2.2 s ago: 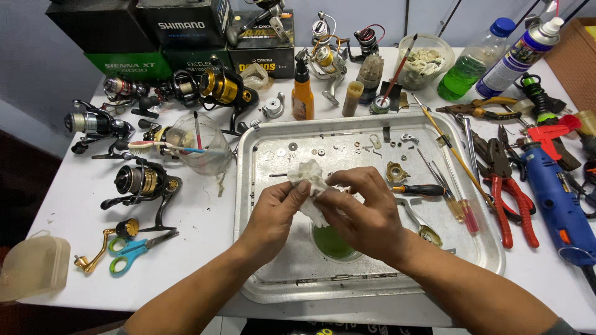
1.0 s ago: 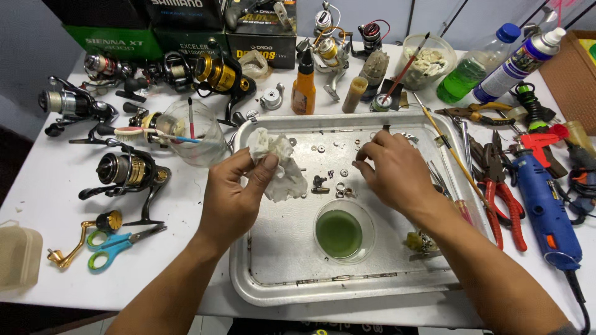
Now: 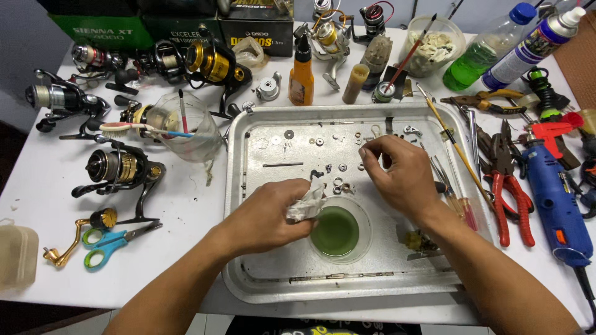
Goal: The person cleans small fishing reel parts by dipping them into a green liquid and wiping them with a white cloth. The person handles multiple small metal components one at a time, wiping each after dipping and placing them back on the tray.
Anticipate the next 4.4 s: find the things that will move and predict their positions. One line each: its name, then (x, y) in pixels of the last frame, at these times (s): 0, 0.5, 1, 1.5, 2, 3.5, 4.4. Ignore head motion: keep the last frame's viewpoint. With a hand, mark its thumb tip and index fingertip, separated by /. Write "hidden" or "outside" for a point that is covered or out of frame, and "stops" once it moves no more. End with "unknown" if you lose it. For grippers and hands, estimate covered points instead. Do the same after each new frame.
white cloth: (306, 202) (305, 203) (307, 206) (292, 202) (294, 195) (232, 159) (193, 150)
clear plastic cup of green liquid: (339, 230) (339, 230) (339, 230) (319, 238) (319, 233) (264, 183) (239, 177)
left hand: (312, 222)/(310, 210) (306, 224)/(312, 207) (307, 227)/(312, 207) (286, 219)/(292, 206) (295, 214)/(296, 201) (244, 172)/(231, 172) (212, 167)/(198, 168)
right hand: (362, 152)/(363, 153) (354, 164)/(355, 161) (351, 191)/(352, 181) (353, 184)/(354, 175) (354, 177)/(355, 170) (349, 175)/(349, 168) (350, 180)/(349, 170)

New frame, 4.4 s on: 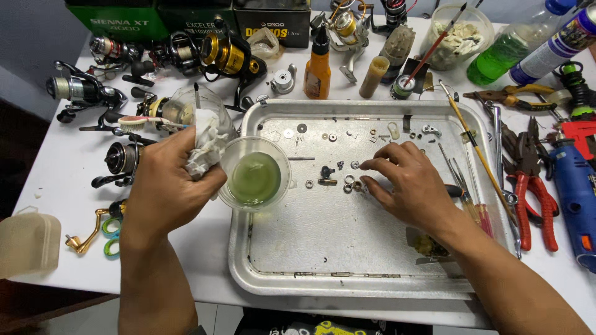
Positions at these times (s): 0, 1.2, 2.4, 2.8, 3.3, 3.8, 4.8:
white cloth: (208, 144) (233, 163) (290, 187) (288, 212) (290, 222) stops
clear plastic cup of green liquid: (254, 174) (262, 192) (327, 229) (338, 236) stops
small silver ball bearing: (309, 184) (314, 172) hidden (361, 176) (360, 181) (356, 193) hidden
left hand: (226, 162)/(213, 163) (244, 180)/(233, 174) (297, 194)/(279, 197) (292, 223)/(303, 198) (300, 238)/(307, 217) (299, 242)/(307, 221) (289, 225)/(304, 199)
right hand: (365, 177)/(364, 167) (317, 178)/(320, 169) (334, 226)/(328, 218) (363, 188)/(361, 171) (363, 188)/(360, 176) (357, 198)/(357, 188) (328, 228)/(334, 231)

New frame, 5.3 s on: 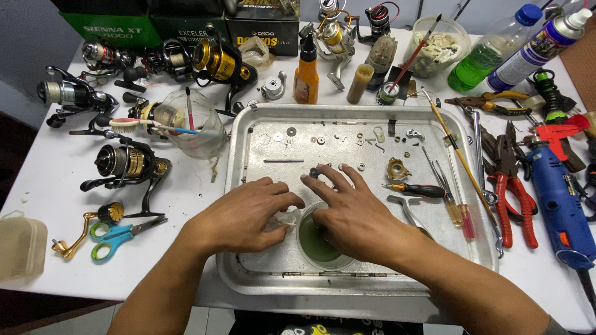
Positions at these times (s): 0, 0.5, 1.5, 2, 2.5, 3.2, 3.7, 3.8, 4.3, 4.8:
left hand: (289, 229)/(296, 212) (289, 231)/(298, 214) (324, 224)/(322, 214) (320, 226)/(319, 214) (321, 231)/(320, 222) (322, 233)/(322, 223) (318, 233)/(321, 224) (325, 233)/(324, 224) stops
right hand: (327, 233)/(320, 224) (328, 233)/(322, 227) (328, 220)/(333, 213) (348, 254)/(329, 228) (360, 250)/(332, 232) (372, 251)/(339, 235) (375, 247)/(342, 235) (369, 250)/(332, 236) (374, 250)/(337, 237) (368, 252)/(335, 234)

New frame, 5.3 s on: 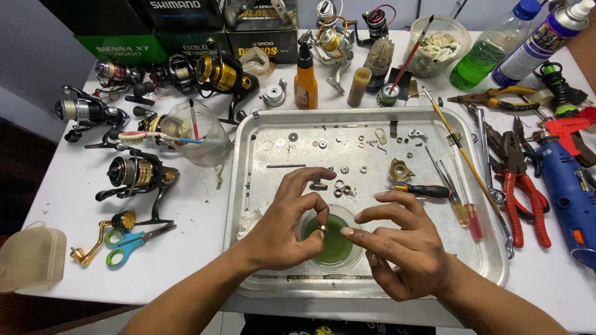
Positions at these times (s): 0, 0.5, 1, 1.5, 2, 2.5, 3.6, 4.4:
left hand: (316, 235)/(321, 226) (319, 238)/(323, 227) (320, 238)/(322, 229) (329, 223)/(330, 220) (308, 199)/(311, 186) (306, 196)/(306, 193) (317, 232)/(317, 223) (325, 239)/(324, 231)
right hand: (377, 250)/(346, 232) (368, 260)/(336, 238) (348, 238)/(343, 222) (336, 229)/(340, 222) (336, 229)/(340, 229) (326, 229)/(331, 229) (331, 245)/(331, 231) (368, 251)/(336, 241)

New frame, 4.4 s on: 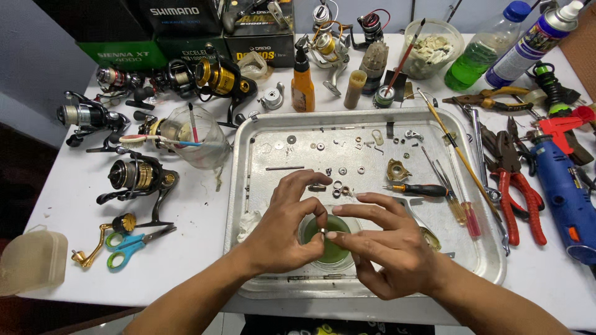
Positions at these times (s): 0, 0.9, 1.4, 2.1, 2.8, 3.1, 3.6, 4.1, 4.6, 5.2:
right hand: (363, 248)/(331, 239) (364, 247)/(325, 234) (360, 252)/(328, 231) (367, 253)/(336, 232) (354, 266)/(330, 226) (354, 268)/(326, 230) (361, 270)/(332, 231) (364, 276)/(334, 236) (372, 275)/(341, 235) (356, 286)/(326, 239)

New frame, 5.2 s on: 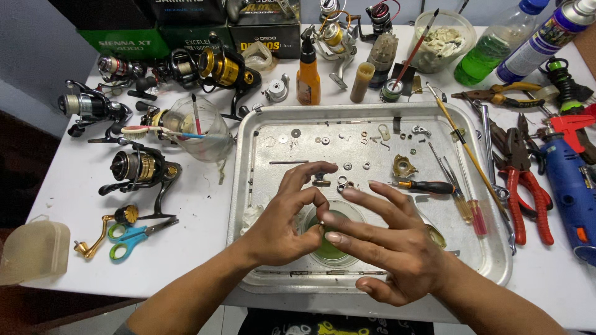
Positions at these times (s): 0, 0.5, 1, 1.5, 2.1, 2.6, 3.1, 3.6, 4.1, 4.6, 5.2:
small silver ball bearing: (321, 222) (321, 222) (321, 223) (321, 222) (322, 223) (322, 223) (323, 221) (322, 221) (322, 222) (341, 223) hidden
left hand: (317, 230)/(320, 221) (316, 231)/(321, 221) (314, 232)/(320, 222) (314, 232)/(318, 222) (317, 231)/(321, 224) (315, 232)/(321, 223) (316, 232)/(319, 221) (314, 231)/(320, 221) (314, 233)/(320, 222) (337, 227)/(340, 219) (318, 202)/(322, 188)
right hand: (363, 284)/(333, 236) (366, 284)/(336, 231) (375, 287)/(342, 240) (367, 282)/(337, 240) (363, 286)/(333, 237) (368, 287)/(338, 239) (367, 282)/(341, 238) (365, 286)/(335, 240) (369, 279)/(341, 236) (343, 229)/(348, 217) (331, 230)/(339, 227)

